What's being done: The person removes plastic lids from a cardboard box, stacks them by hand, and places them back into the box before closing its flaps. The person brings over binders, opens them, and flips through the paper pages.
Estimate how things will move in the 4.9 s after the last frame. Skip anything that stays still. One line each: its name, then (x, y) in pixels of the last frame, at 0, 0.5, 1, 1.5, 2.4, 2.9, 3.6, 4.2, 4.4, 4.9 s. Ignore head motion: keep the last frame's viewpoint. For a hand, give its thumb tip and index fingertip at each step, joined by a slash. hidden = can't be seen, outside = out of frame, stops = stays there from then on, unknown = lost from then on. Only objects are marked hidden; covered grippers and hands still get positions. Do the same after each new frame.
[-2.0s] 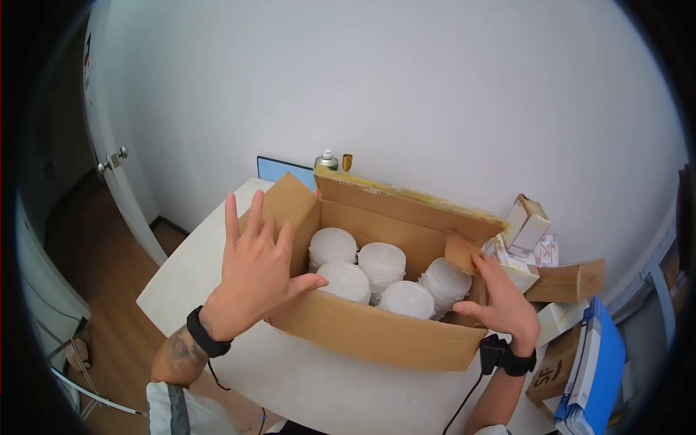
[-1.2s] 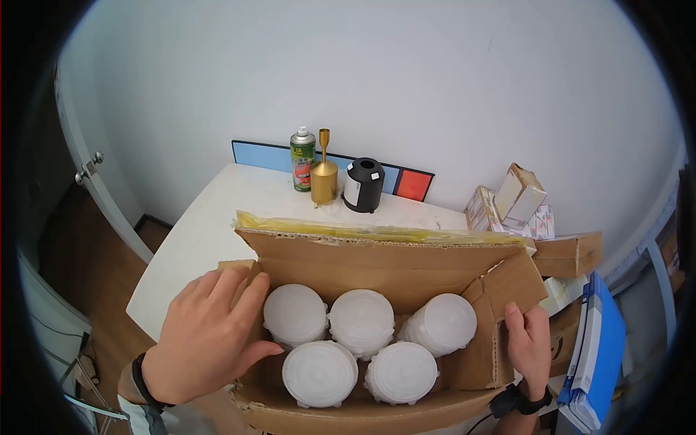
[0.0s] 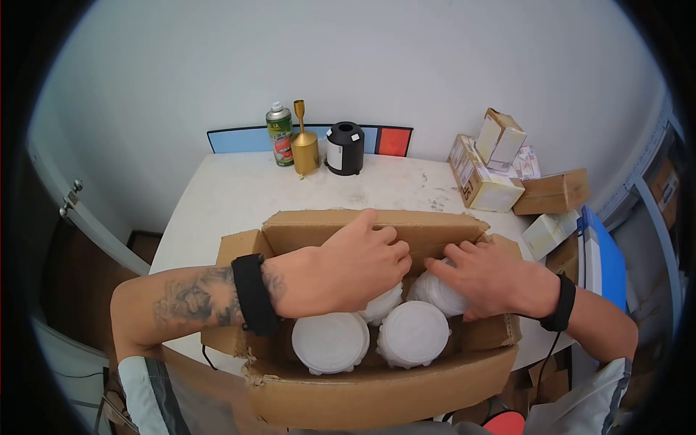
translucent plastic lid: (446, 289) (468, 267) (429, 185) (425, 192) (425, 192) hidden hidden hidden hidden hidden
translucent plastic lid: (373, 291) (385, 281) (377, 181) (344, 186) stops
translucent plastic lid: hidden hidden (460, 285) (448, 285) (478, 209) (429, 187) (425, 193) (425, 193) (425, 193) hidden
translucent plastic lid: hidden hidden (376, 288) (377, 296) (378, 234) (378, 195) stops
translucent plastic lid: hidden hidden hidden hidden (371, 287) (376, 299) (408, 228) (331, 167) stops
translucent plastic lid: hidden hidden hidden hidden hidden (445, 287) (441, 298) (470, 246) (442, 156) (422, 193)
left hand: (359, 300)/(393, 263) (370, 305)/(398, 256) (388, 207)/(407, 153) (359, 312)/(391, 278) (379, 205)/(405, 155) (357, 317)/(396, 283) (378, 246)/(419, 180) (369, 315)/(384, 280) (370, 314)/(388, 278) (374, 308)/(388, 276)
right hand: (468, 310)/(437, 261) (477, 301)/(459, 234) (437, 197)/(435, 145) (465, 322)/(444, 271) (492, 245)/(472, 170) (431, 202)/(433, 154) (462, 320)/(441, 273) (483, 277)/(457, 208) (456, 191)/(436, 126) (431, 271)/(455, 249)

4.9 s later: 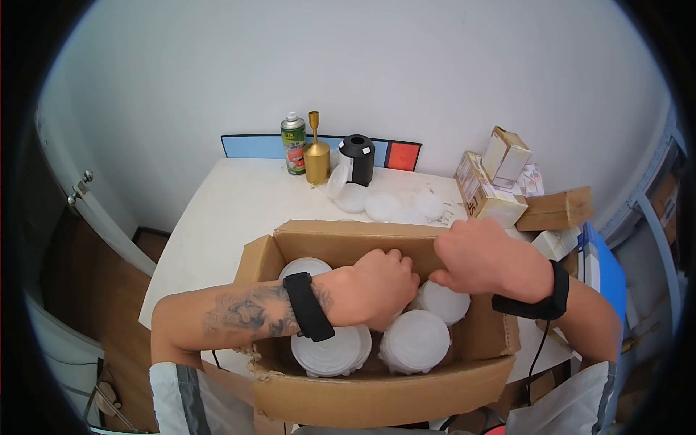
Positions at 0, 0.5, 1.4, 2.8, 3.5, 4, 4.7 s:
translucent plastic lid: (381, 304) (421, 183) hidden hidden hidden hidden hidden
translucent plastic lid: (445, 300) (437, 306) (439, 171) (432, 218) hidden hidden hidden
translucent plastic lid: hidden (377, 300) (381, 308) (364, 223) hidden hidden hidden
translucent plastic lid: hidden hidden (442, 299) (440, 298) (419, 179) (412, 216) hidden
translucent plastic lid: (326, 349) (326, 349) (326, 349) (326, 349) (359, 367) (369, 363) hidden
translucent plastic lid: (416, 340) (416, 340) (416, 340) (416, 340) (416, 340) (428, 350) (441, 338)
left hand: (378, 313)/(392, 284) (400, 215)/(406, 162) (380, 326)/(393, 295) (401, 318)/(391, 284) (350, 378)/(367, 352) (341, 371)/(380, 346) (373, 299)/(403, 240)
right hand: (434, 280)/(457, 260) (444, 320)/(431, 284) (441, 198)/(449, 154) (450, 314)/(434, 285) (426, 206)/(432, 159) (417, 368)/(439, 317) (455, 359)/(461, 304)

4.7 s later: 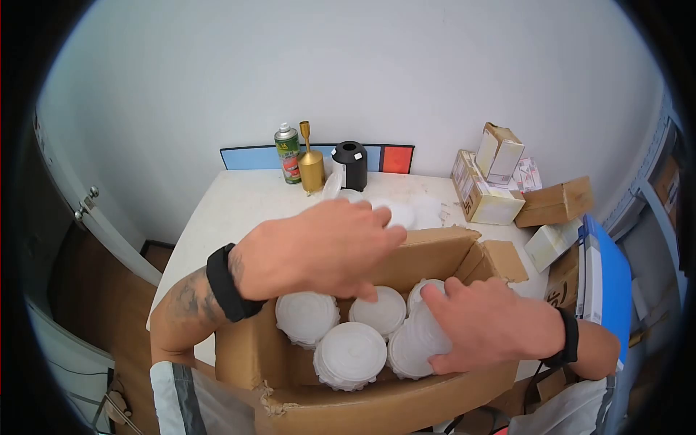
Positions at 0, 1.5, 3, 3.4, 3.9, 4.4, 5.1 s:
translucent plastic lid: hidden (347, 358) (366, 349) (382, 306) (381, 182) (367, 224) (367, 224)
translucent plastic lid: (306, 312) (306, 312) (306, 312) (306, 312) (306, 312) (330, 305) (341, 308)
left hand: (355, 299)/(384, 241) (360, 232)/(384, 171) (349, 371)/(387, 330) (363, 335)/(398, 270) (381, 212)/(379, 147) (342, 320)/(361, 292) (325, 318)/(342, 281)
right hand: (440, 359)/(446, 303) (395, 383)/(407, 329) (428, 296)/(453, 272) (395, 348)/(372, 285) (422, 213)/(446, 188) (423, 360)/(413, 310) (427, 359)/(416, 333)

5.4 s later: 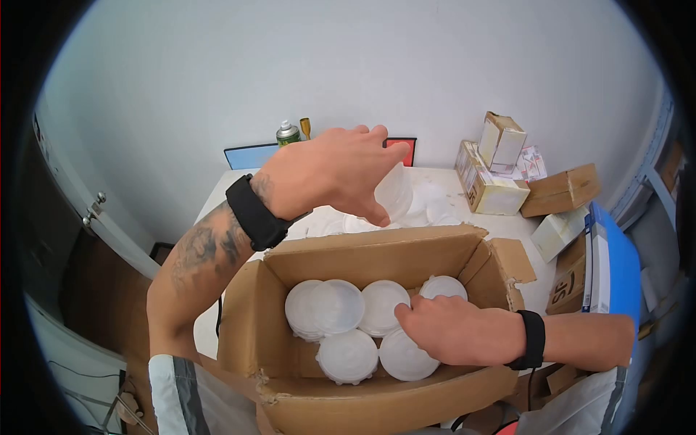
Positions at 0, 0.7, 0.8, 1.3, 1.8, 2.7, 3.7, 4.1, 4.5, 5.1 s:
translucent plastic lid: (413, 344) (421, 177) (417, 176) (419, 212) hidden hidden hidden hidden hidden hidden
translucent plastic lid: (335, 307) (335, 309) (325, 308) (328, 310) (363, 308) (367, 185) hidden hidden hidden hidden
translucent plastic lid: hidden (407, 304) (407, 304) (406, 323) (408, 327) (477, 187) (451, 228) stops
translucent plastic lid: hidden hidden hidden (335, 363) (335, 363) (350, 346) (399, 214) (392, 192) hidden hidden
left hand: (367, 216)/(383, 160) (318, 329)/(362, 292) (318, 321)/(358, 291) (317, 321)/(356, 295) (326, 333)/(367, 270) (345, 371)/(359, 333) (375, 240)/(402, 173) (377, 315)/(377, 280) (357, 344)/(364, 330) (355, 348)/(362, 335)
right hand: (433, 338)/(420, 321) (442, 176)/(444, 161) (438, 163)/(450, 154) (403, 349)/(411, 313) (412, 342)/(393, 312) (468, 208)/(487, 157) (435, 344)/(446, 317) (405, 365)/(392, 346) (415, 371)/(412, 359) (407, 370)/(408, 364)

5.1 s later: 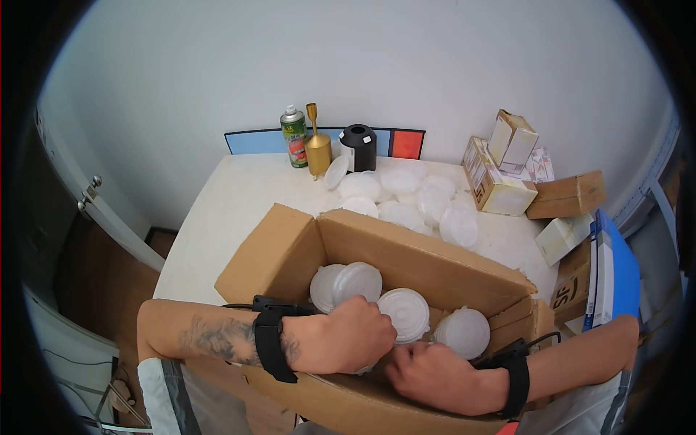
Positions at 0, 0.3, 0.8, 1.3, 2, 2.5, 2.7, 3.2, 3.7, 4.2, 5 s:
translucent plastic lid: (355, 350) (356, 350) (356, 351) (390, 317) (450, 201) hidden hidden hidden hidden hidden hidden
translucent plastic lid: (411, 365) (411, 363) (411, 372) (415, 373) (472, 233) (473, 234) hidden hidden hidden hidden hidden
translucent plastic lid: (357, 285) (357, 285) (357, 285) (354, 292) (352, 300) (345, 321) (343, 337) (388, 210) (388, 200) stops
translucent plastic lid: (402, 314) (402, 314) (402, 314) (402, 314) (402, 314) (402, 324) (401, 327) (461, 241) (444, 210) stops
translucent plastic lid: hidden hidden hidden hidden hidden hidden hidden (381, 356) (367, 351) (372, 351) hidden
translucent plastic lid: hidden hidden hidden hidden hidden hidden hidden (484, 340) (470, 351) (460, 358) (461, 353)
left hand: (358, 347)/(366, 335) (360, 352)/(365, 342) (348, 343)/(353, 334) (361, 323)/(365, 298) (355, 321)/(365, 285) (351, 319)/(360, 301) (348, 335)/(357, 307) (399, 205)/(386, 165) (357, 365)/(360, 341) (364, 351)/(375, 332) (406, 232)/(395, 201)
right hand: (411, 372)/(412, 366) (424, 377)/(429, 371) (426, 371)/(420, 361) (445, 379)/(431, 368) (483, 217)/(499, 201) (427, 330)/(406, 297) (426, 327)/(412, 303) (481, 235)/(490, 205) (450, 345)/(455, 331) (457, 349)/(452, 339) (456, 357)/(450, 344)

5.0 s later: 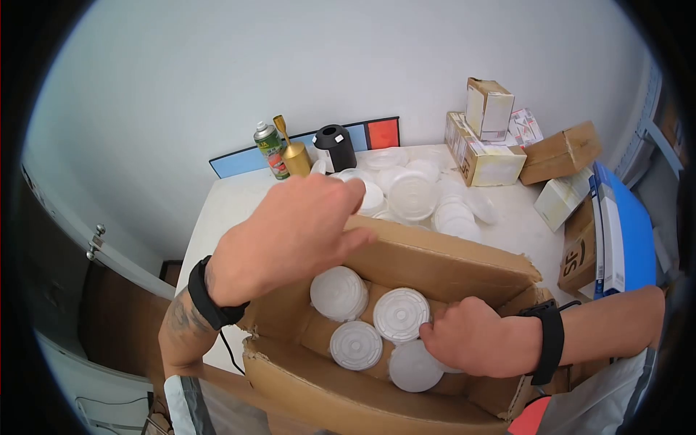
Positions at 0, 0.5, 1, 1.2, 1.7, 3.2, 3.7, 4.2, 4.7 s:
translucent plastic lid: (457, 343) (466, 225) (450, 214) (450, 214) hidden hidden hidden hidden hidden
translucent plastic lid: (401, 314) (407, 317) (407, 324) (405, 330) (405, 316) hidden hidden hidden hidden
translucent plastic lid: (337, 291) (337, 291) (337, 291) (337, 291) (337, 291) (323, 296) (360, 240) hidden hidden
translucent plastic lid: hidden hidden hidden hidden hidden (388, 321) (386, 327) (444, 160) (440, 213)
left hand: (364, 229)/(348, 200) (394, 330)/(417, 294) (395, 325)/(411, 295) (390, 324)/(415, 306) (385, 344)/(409, 326) (342, 313)/(354, 285) (365, 263)/(347, 213) (346, 320)/(347, 299) (332, 316)/(340, 292)
right hand: (453, 347)/(445, 334) (483, 218)/(480, 192) (469, 207)/(481, 186) (482, 289)/(493, 265) (466, 273)/(469, 257) (397, 338)/(381, 303) (398, 324)/(386, 311) (463, 169)/(475, 148) (450, 339)/(444, 328)

